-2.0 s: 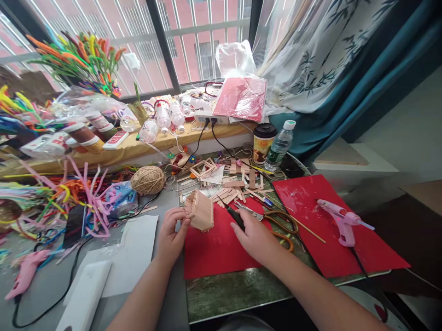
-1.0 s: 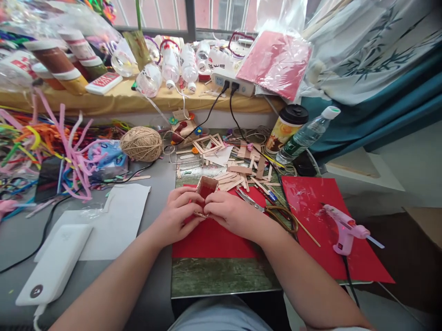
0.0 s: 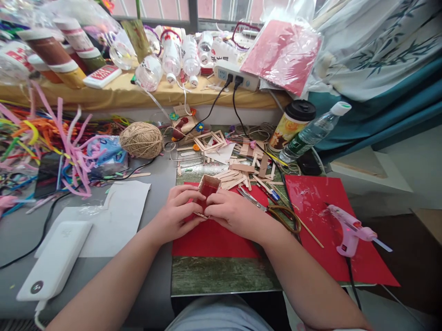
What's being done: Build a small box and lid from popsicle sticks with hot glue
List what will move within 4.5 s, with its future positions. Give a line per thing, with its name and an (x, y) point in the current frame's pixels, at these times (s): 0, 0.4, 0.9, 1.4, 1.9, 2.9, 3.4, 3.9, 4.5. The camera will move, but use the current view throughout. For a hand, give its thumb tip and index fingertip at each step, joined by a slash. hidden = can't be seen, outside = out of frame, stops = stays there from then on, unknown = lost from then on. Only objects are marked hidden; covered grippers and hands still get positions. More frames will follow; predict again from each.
popsicle stick box: (208, 190) (208, 191) (207, 190) (207, 190) (207, 190) (199, 197) (197, 187) stops
dark green utility knife: hidden hidden hidden hidden hidden hidden (240, 213) (251, 218) (220, 220)
left hand: (201, 216)/(202, 215) (201, 215)/(203, 214) (202, 215)/(203, 213) (203, 214)/(204, 212) (203, 214)/(204, 211) (186, 199)/(190, 198) (194, 205)/(200, 203) (189, 203)/(190, 193) (183, 196)/(183, 178)
right hand: (209, 214)/(209, 222) (210, 214)/(209, 222) (210, 214)/(210, 222) (209, 214)/(209, 221) (208, 214)/(208, 220) (201, 222)/(198, 201) (237, 217)/(240, 213) (255, 230)/(249, 229) (229, 231)/(221, 220)

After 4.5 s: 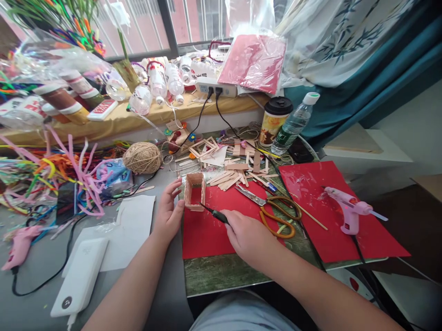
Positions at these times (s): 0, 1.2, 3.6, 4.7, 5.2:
left hand: (183, 200)/(181, 184) (196, 199)/(190, 188) (198, 199)/(189, 186) (184, 194)/(186, 185) (183, 193)/(189, 188)
right hand: (229, 225)/(221, 218) (235, 229)/(225, 219) (229, 231)/(220, 213) (215, 221)/(216, 220) (218, 219)/(215, 212)

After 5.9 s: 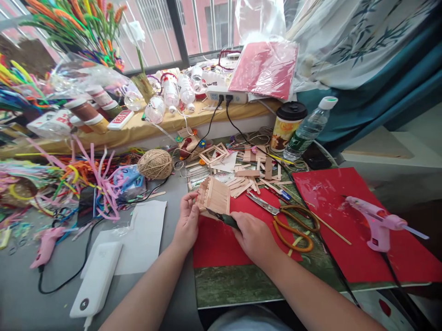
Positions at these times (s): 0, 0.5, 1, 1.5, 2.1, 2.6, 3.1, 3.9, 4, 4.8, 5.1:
dark green utility knife: (229, 221) (232, 221) (231, 218) (249, 215) (241, 227) (239, 227) (237, 227) (234, 225) (234, 225) (235, 226) (235, 232)
left hand: (193, 205)/(197, 197) (202, 211)/(205, 212) (199, 211)/(203, 211) (203, 216)/(206, 214) (201, 218)/(204, 215) stops
right hand: (235, 226)/(229, 218) (238, 226)/(233, 216) (232, 224)/(233, 215) (244, 219)/(241, 211) (241, 233)/(239, 231) (241, 233)/(237, 228) (239, 233)/(237, 229) (239, 233)/(237, 228) (239, 233)/(237, 227) (238, 233)/(240, 234) (237, 241)/(237, 232)

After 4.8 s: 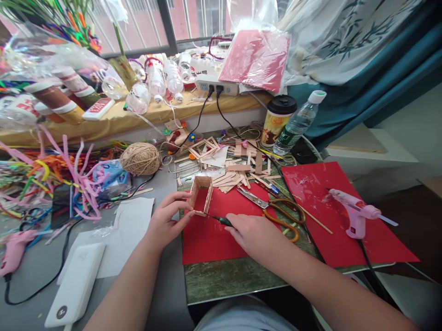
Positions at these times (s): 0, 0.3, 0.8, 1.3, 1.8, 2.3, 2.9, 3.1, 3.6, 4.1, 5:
popsicle stick box: (201, 196) (201, 196) (199, 193) (201, 193) (201, 193) (199, 191) (208, 193) (208, 192) (203, 191) (201, 188) (207, 188)
dark green utility knife: (225, 222) (225, 228) (236, 227) (270, 228) stops
left hand: (190, 211)/(192, 211) (191, 211)/(192, 211) (190, 210)/(191, 209) (193, 208)/(192, 207) (196, 209)/(196, 209) (192, 206)/(192, 206) (191, 206)/(188, 208) (191, 206)/(188, 207) (184, 200)/(182, 200) (179, 198)/(178, 198) (188, 208)/(187, 205)
right hand: (228, 228)/(231, 229) (228, 236)/(228, 227) (242, 232)/(235, 230) (221, 222)/(219, 217) (213, 212)/(212, 217) (221, 211)/(219, 216) (213, 215)/(212, 207) (213, 212)/(211, 212) (244, 186)/(247, 186) (228, 200)/(228, 203) (218, 209)/(219, 210)

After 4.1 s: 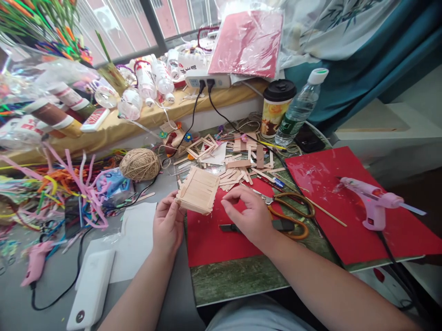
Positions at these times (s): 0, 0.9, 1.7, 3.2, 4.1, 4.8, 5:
popsicle stick box: (198, 190) (203, 190) (204, 188) (207, 196) (207, 202) (211, 204) (210, 204)
left hand: (176, 202)/(176, 203) (185, 212)/(184, 209) (189, 212)/(187, 211) (198, 223)/(202, 215) (198, 228)/(201, 224) (194, 236)/(190, 232) (196, 236)/(190, 227)
right hand: (226, 201)/(226, 204) (216, 211)/(217, 212) (220, 208)/(220, 206) (210, 221)/(199, 213) (209, 225)/(204, 226) (217, 241)/(209, 242) (216, 239)/(208, 242)

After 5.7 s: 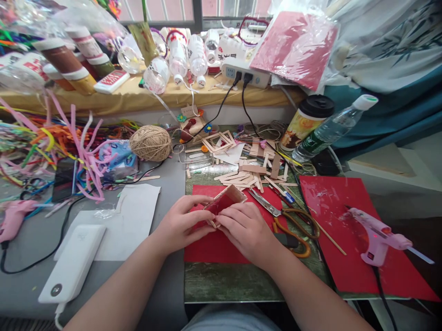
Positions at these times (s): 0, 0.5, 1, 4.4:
popsicle stick box: (225, 201) (221, 199) (208, 185) (210, 178)
dark green utility knife: (285, 240) (285, 240) (249, 234) (228, 204)
left hand: (208, 226)/(213, 219) (209, 222)/(211, 219) (199, 202)/(203, 196) (234, 208)/(258, 214)
right hand: (224, 226)/(215, 220) (226, 222)/(218, 211) (261, 240)/(255, 229) (238, 225)/(238, 215)

